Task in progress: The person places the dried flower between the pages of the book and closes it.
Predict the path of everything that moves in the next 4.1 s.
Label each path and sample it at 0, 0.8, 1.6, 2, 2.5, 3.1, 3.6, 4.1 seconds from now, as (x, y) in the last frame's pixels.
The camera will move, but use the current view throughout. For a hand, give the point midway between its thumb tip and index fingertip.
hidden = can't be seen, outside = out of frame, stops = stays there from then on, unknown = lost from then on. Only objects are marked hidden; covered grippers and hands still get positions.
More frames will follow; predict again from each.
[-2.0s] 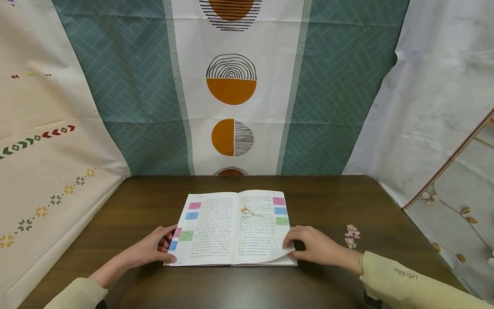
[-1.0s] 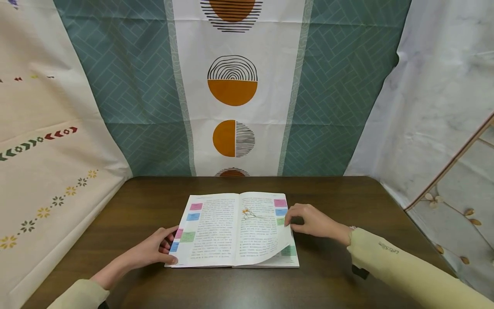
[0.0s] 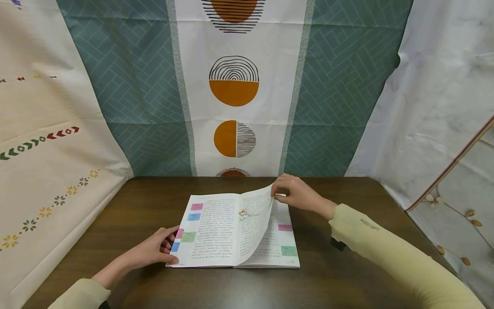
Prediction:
right hand: (271, 198) (244, 188) (210, 190) (193, 199) (184, 209) (183, 219) stops

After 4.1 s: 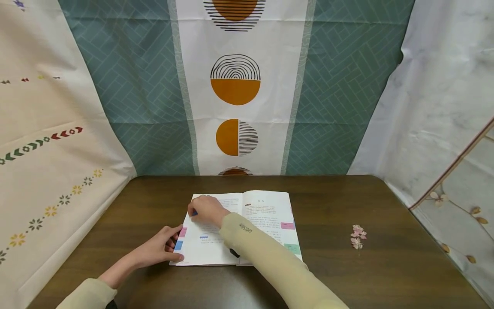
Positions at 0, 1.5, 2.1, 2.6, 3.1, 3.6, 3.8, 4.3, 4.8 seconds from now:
pink dried flower sprig: (358, 237) (358, 237) (358, 237) (358, 237) (358, 237) (357, 237) (354, 236) (343, 227) (329, 219)
right hand: (188, 219) (213, 217) (267, 203) (324, 198) (356, 214) (357, 238) (354, 241) (342, 231) (329, 222)

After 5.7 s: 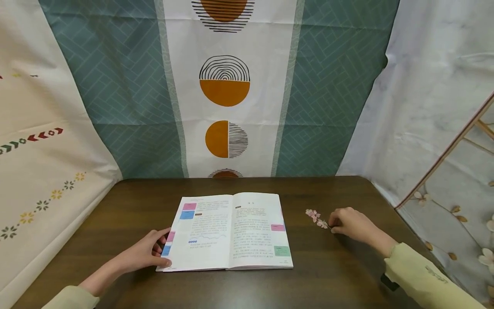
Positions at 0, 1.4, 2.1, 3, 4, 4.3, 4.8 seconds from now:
pink dried flower sprig: (317, 219) (319, 224) (319, 221) (299, 206) (259, 208) (250, 209) (246, 212)
right hand: (329, 231) (333, 221) (335, 221) (316, 207) (275, 205) (267, 204) (260, 204)

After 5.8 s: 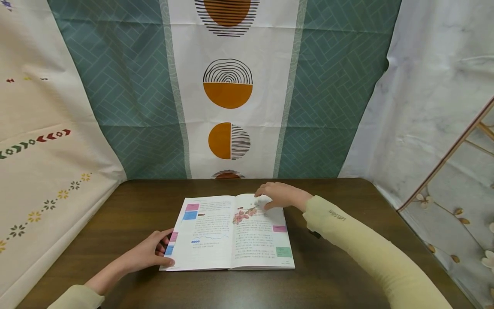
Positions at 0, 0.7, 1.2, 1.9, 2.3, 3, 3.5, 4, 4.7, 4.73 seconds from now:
left hand: (171, 247) (172, 248) (174, 247) (174, 243) (177, 243) (176, 240) (173, 233) (183, 212) (200, 197) (201, 196)
right hand: (258, 204) (273, 206) (286, 228) (284, 246) stops

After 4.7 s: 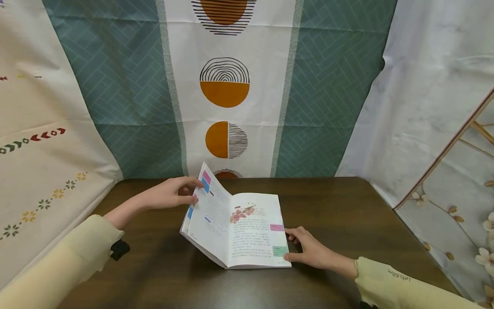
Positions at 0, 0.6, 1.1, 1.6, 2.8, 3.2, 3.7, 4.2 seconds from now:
paperback book with colorful cover: (234, 227) (242, 228) (254, 230) (254, 229) (257, 230) stops
left hand: (198, 195) (213, 185) (232, 184) (251, 186) (276, 206) (278, 213) stops

